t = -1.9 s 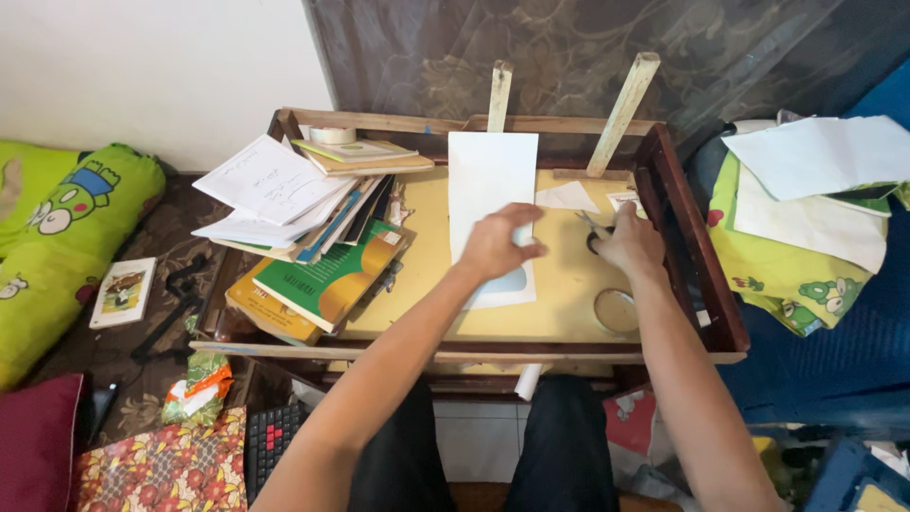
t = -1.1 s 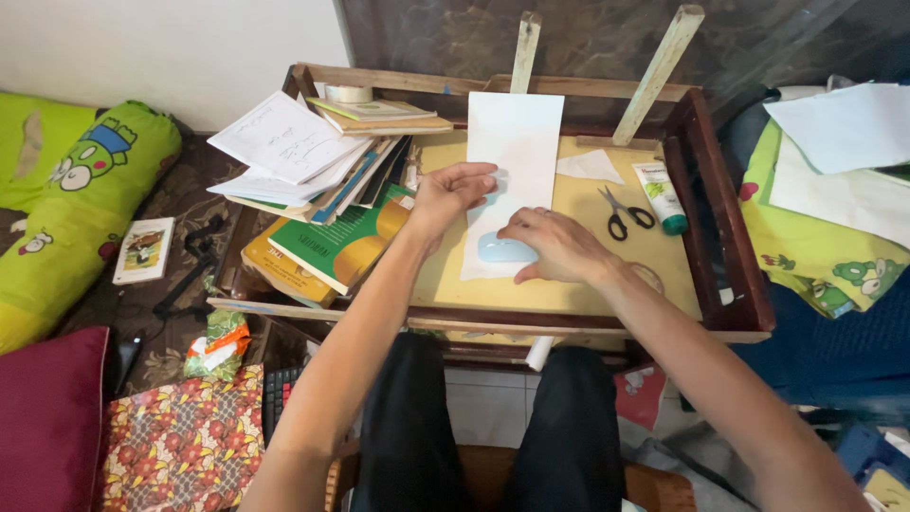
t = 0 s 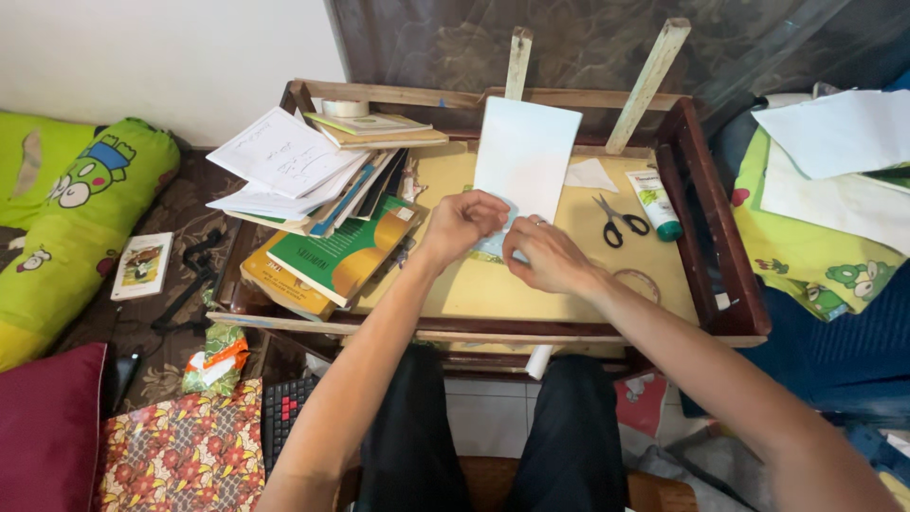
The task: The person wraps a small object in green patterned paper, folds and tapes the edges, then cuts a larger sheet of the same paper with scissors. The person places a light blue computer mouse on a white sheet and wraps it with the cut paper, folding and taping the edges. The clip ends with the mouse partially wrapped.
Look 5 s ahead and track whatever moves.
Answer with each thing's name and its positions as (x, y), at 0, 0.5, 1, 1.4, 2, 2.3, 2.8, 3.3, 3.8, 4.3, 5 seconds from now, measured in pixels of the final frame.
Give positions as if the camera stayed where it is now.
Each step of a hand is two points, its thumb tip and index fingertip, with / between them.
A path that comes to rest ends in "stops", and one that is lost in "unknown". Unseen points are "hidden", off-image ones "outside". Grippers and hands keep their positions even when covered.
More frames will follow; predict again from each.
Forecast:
light blue computer mouse: (499, 239) (505, 242) (505, 245) (508, 248) stops
left hand: (500, 220)/(507, 209) (500, 256)/(500, 237) (497, 258)/(499, 239) (497, 260)/(500, 242) (497, 261)/(502, 239) (500, 255)/(503, 241) (497, 233)/(502, 231) (501, 232)/(486, 237) (491, 270)/(489, 254) (497, 265)/(494, 257) (503, 271)/(508, 230)

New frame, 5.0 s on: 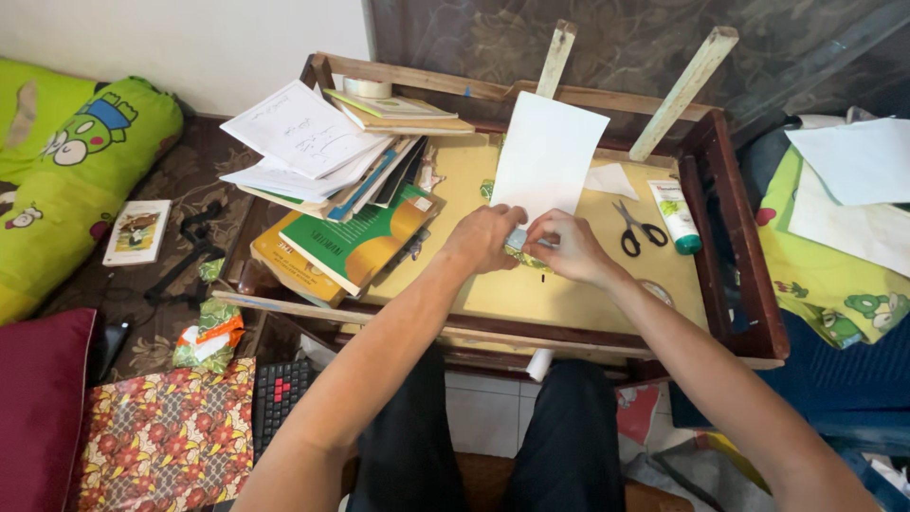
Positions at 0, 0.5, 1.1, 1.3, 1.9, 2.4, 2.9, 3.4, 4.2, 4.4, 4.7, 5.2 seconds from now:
green patterned wrapping paper sheet with white back: (545, 171) (551, 173) (557, 178) (556, 179) (557, 180) (556, 180) (552, 186) (541, 181) (543, 183) (543, 184) (545, 187) (534, 189)
left hand: (513, 264)/(521, 222) (510, 265)/(522, 226) (519, 266)/(513, 238) (519, 267)/(514, 238) (518, 268)/(513, 240) (519, 268)/(515, 242) (523, 273)/(521, 235) (523, 275)/(519, 238) (498, 260)/(509, 233) (492, 264)/(507, 235) (485, 256)/(507, 234) (515, 281)/(517, 246)
right hand: (525, 249)/(529, 246) (526, 248)/(526, 245) (529, 248)/(527, 245) (528, 247)/(528, 243) (530, 250)/(532, 246) (532, 247)/(535, 242) (561, 242)/(565, 236) (543, 269)/(541, 242) (553, 274)/(540, 240) (561, 278)/(543, 240) (559, 283)/(541, 242) (544, 289)/(545, 253)

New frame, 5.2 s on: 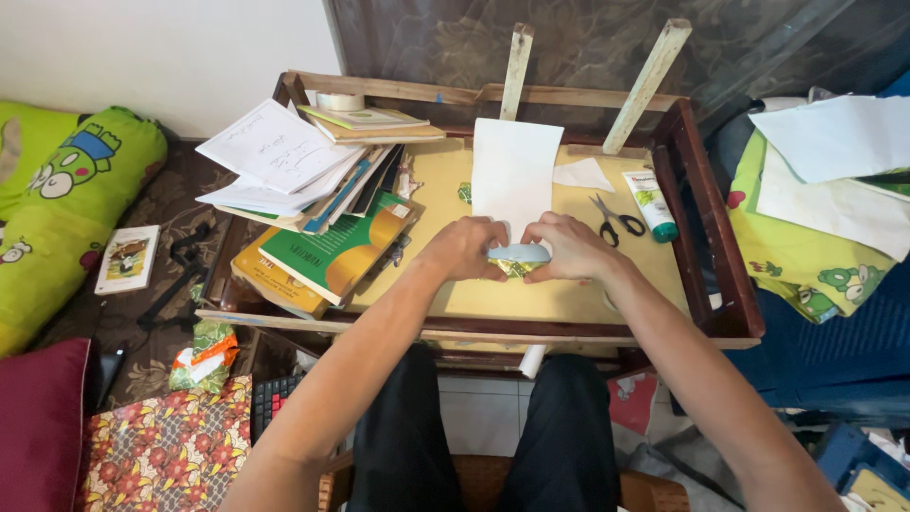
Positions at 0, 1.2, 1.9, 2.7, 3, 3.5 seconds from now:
left hand: (501, 281)/(501, 247) (501, 276)/(515, 228) (509, 257)/(506, 244) (510, 236)/(511, 226) (502, 234)/(505, 229) (498, 237)/(495, 237)
right hand: (529, 287)/(528, 252) (522, 272)/(527, 245) (520, 259)/(522, 236) (525, 243)/(522, 226) (523, 239)/(527, 229) (520, 240)/(525, 235)

